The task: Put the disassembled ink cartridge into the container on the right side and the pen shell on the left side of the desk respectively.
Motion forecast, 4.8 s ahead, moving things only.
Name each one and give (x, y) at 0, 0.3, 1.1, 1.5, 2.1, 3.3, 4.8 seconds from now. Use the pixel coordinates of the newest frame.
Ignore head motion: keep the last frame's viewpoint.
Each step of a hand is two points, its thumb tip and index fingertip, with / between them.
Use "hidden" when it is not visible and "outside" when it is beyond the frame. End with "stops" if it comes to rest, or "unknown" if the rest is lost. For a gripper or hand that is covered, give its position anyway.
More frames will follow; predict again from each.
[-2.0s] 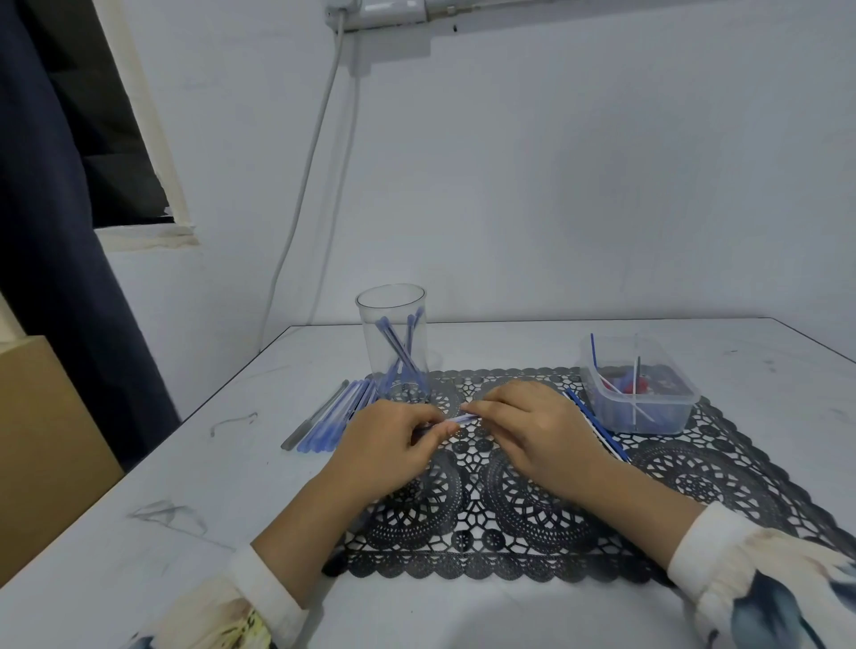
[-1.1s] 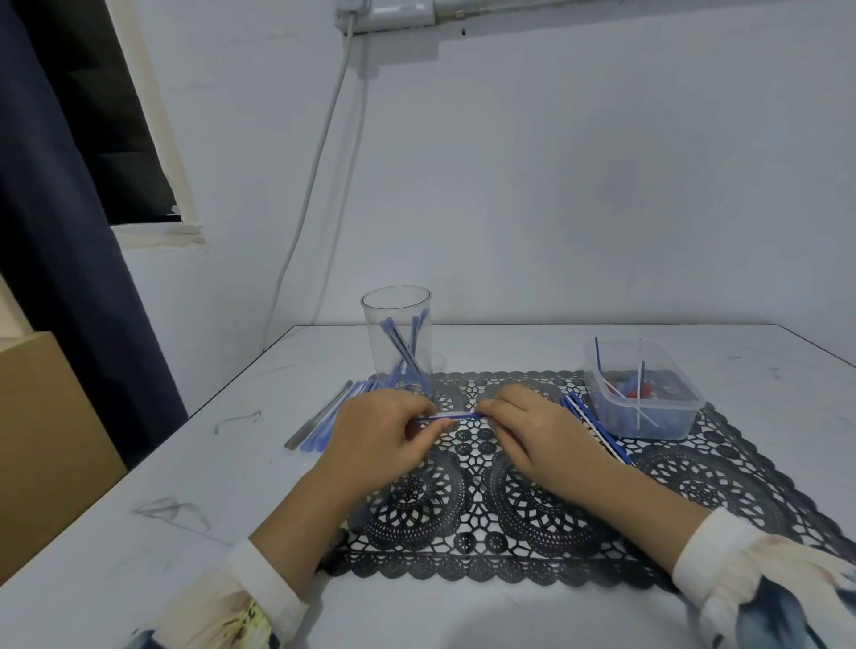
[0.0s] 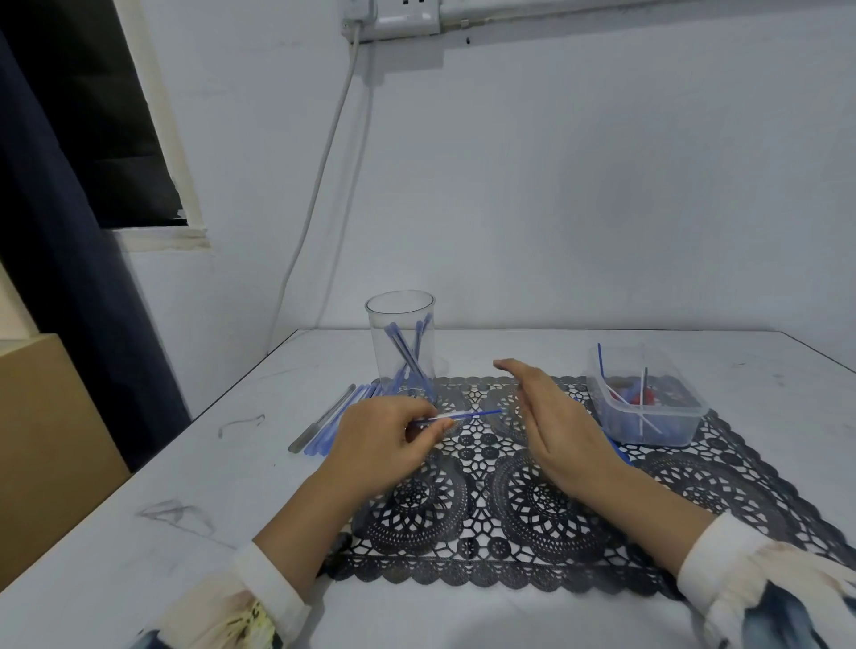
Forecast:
blue ink cartridge: (468, 415) (465, 411) (467, 415) (470, 417) (466, 418) hidden (535, 439)
right hand: (517, 397)/(493, 360) (507, 407)/(500, 407) (492, 445)/(471, 425) (516, 407)/(491, 389) (491, 425)/(472, 403) (551, 400)/(539, 407) (622, 371)/(600, 372)

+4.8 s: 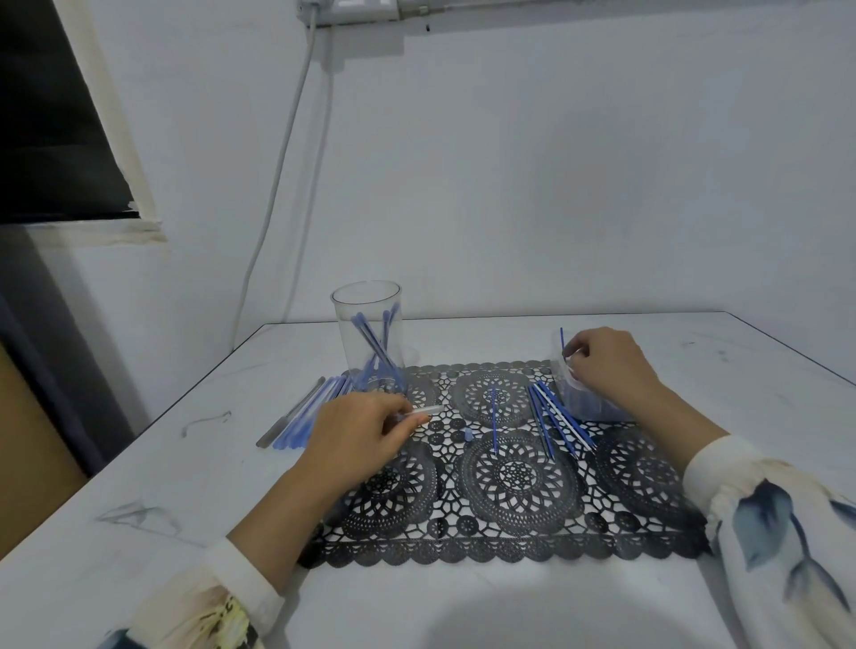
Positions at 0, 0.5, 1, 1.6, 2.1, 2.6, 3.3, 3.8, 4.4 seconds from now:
blue ink cartridge: (563, 345) (570, 346) (584, 334) (505, 350) (485, 380) (482, 382) (455, 398) (449, 400) (441, 408)
right hand: (582, 353)/(562, 355) (580, 364)/(561, 368) (587, 358)/(574, 339) (544, 366)/(515, 344) (515, 394)/(464, 374) (507, 399)/(456, 378) (471, 394)/(477, 392) (476, 414)/(470, 395) (464, 404)/(442, 383)

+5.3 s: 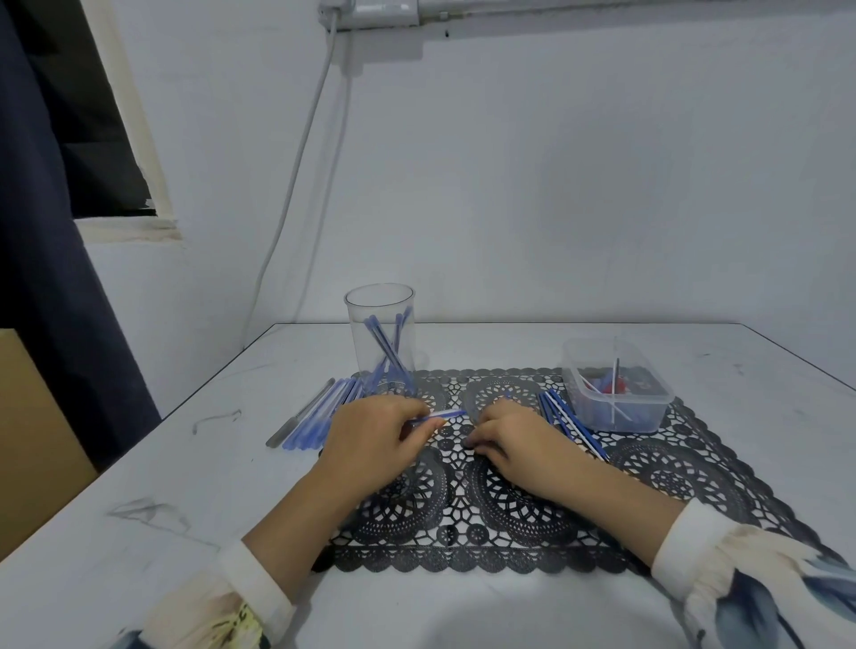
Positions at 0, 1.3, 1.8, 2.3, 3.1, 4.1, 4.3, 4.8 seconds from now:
translucent blue pen shell: (428, 418) (433, 419) (441, 419) (439, 415) (447, 419) (355, 329) (313, 336) hidden
small blue pen end cap: hidden (471, 411) (481, 412) hidden hidden (376, 279) (325, 302) hidden
left hand: (447, 412)/(437, 416) (451, 416)/(440, 421) (459, 419)/(449, 422) (456, 413)/(448, 415) (461, 417)/(450, 418) (356, 347)/(348, 328) (311, 350)/(308, 339) (318, 407)/(325, 400)
right hand: (469, 442)/(456, 436) (469, 412)/(461, 396) (476, 392)/(463, 392) (470, 397)/(468, 409) (468, 397)/(482, 429) (480, 424)/(474, 410) stops

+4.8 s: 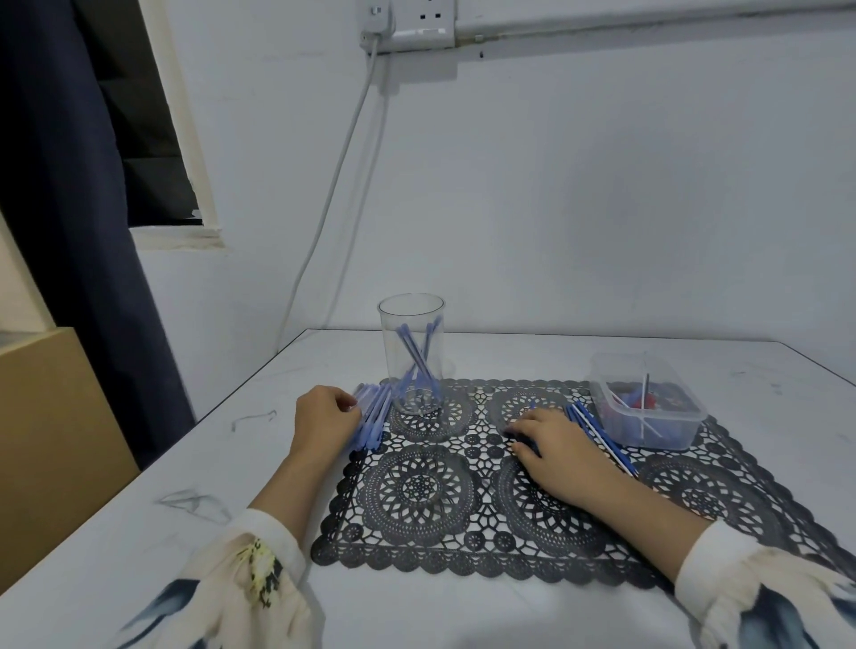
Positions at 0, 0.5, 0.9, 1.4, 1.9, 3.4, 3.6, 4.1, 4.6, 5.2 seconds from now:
left hand: (349, 410)/(356, 404) (350, 409)/(354, 421) (354, 397)/(356, 409) (382, 321)/(387, 329) (424, 330)/(422, 329) (489, 430)/(490, 418) (487, 434)/(495, 420) (476, 427)/(482, 414) (484, 406)/(477, 419) (482, 411)/(475, 427)
right hand: (511, 435)/(499, 418) (546, 432)/(528, 413) (558, 433)/(544, 413) (519, 428)/(501, 411) (491, 449)/(480, 422) (510, 419)/(506, 410) (506, 427)/(503, 422) (529, 447)/(519, 435) (519, 416)/(512, 415) (512, 419)/(494, 408)

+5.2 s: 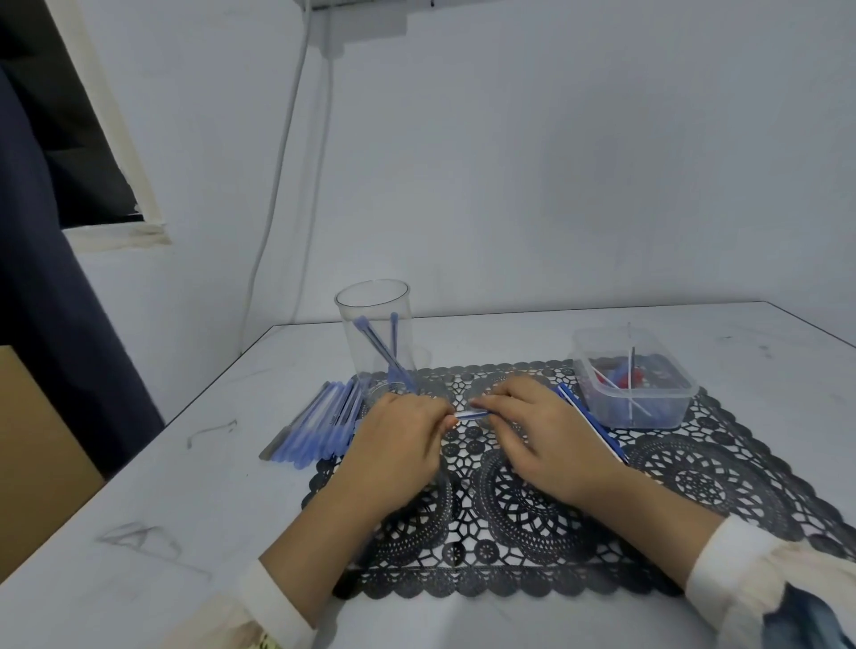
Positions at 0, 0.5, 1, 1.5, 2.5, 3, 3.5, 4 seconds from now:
translucent blue pen shell: (459, 415) (457, 417) (457, 418) (454, 413) (451, 414) (429, 400) (430, 404) (434, 408)
blue ink cartridge: hidden hidden hidden (474, 411) (469, 413) (460, 396) (461, 400) (464, 406)
left hand: (456, 408)/(449, 427) (453, 407)/(454, 418) (451, 406)/(451, 422) (448, 405)/(451, 418) (438, 403)/(443, 423) (418, 391)/(421, 415) (418, 393)/(419, 415) (424, 396)/(423, 418)
right hand: (489, 415)/(469, 402) (487, 417)/(470, 402) (481, 427)/(461, 398) (485, 417)/(470, 397) (488, 416)/(474, 408) (515, 383)/(507, 345) (505, 430)/(492, 421) (503, 414)/(490, 381)

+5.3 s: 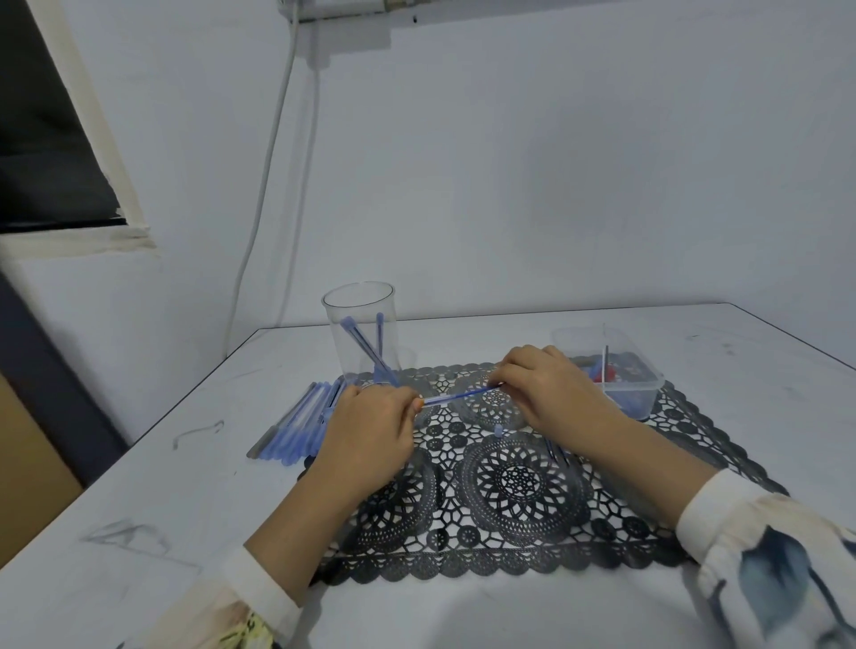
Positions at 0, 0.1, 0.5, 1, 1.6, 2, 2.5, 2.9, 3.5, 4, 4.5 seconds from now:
blue ink cartridge: (471, 392) (475, 390) (542, 414) (535, 426) (526, 422) (526, 422) (526, 422) (526, 422) (526, 422) hidden hidden
white ink cartridge: (603, 365) (603, 365) (603, 365) (603, 365) hidden hidden hidden hidden (533, 305) (472, 384) (454, 388)
right hand: (505, 396)/(493, 386) (515, 395)/(501, 384) (547, 387)/(529, 382) (525, 401)/(509, 399) (542, 360)/(520, 366) (576, 363)/(584, 353) (578, 372)/(585, 368) (583, 368)/(584, 350) (546, 327)/(523, 313) (508, 377)/(466, 358) (514, 389)/(465, 367)

